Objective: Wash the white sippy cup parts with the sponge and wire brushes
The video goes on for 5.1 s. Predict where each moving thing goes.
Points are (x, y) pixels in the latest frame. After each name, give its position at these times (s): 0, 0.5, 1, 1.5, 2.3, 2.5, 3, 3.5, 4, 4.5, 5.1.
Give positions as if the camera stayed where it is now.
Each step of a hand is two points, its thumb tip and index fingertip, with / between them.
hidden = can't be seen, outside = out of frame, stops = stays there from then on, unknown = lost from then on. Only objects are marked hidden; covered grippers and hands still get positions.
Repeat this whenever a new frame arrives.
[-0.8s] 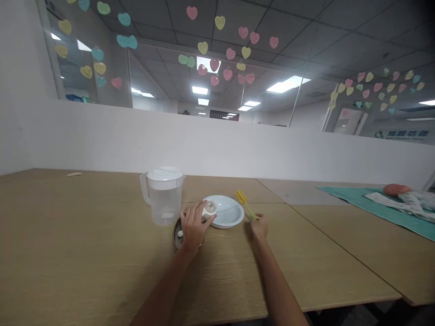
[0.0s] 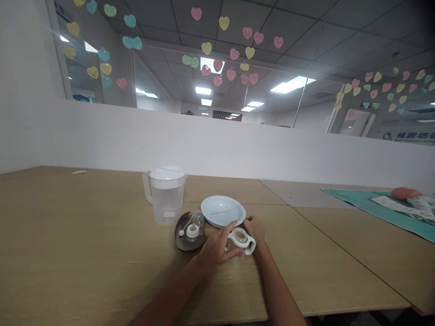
thin wire brush: (225, 210) (225, 210) (227, 215) (228, 214) (231, 216) (232, 216) (232, 216) (231, 218) (232, 218) (238, 212) (236, 207)
clear silicone spout with straw: (194, 218) (194, 218) hidden hidden (194, 216) (194, 216) (190, 213) (189, 209) (190, 200) (218, 207) (220, 213)
left hand: (243, 255)/(237, 223) (242, 254)/(236, 222) (194, 212)/(194, 209) (199, 218)/(192, 220) (198, 219)/(192, 223) (199, 219)/(192, 222) (187, 221)/(190, 219) (184, 218)/(187, 207) (185, 208)/(190, 200) (214, 207)/(218, 206) (217, 214)/(222, 212)
right hand: (245, 222)/(245, 224) (241, 214)/(242, 215) (244, 217)/(244, 222) (245, 211)/(243, 211) (247, 211)/(248, 209) (247, 211)/(247, 209) (247, 211)/(247, 209) (247, 212)/(247, 209) (247, 212)/(247, 209) (252, 208)/(256, 206) (260, 206)/(260, 206)

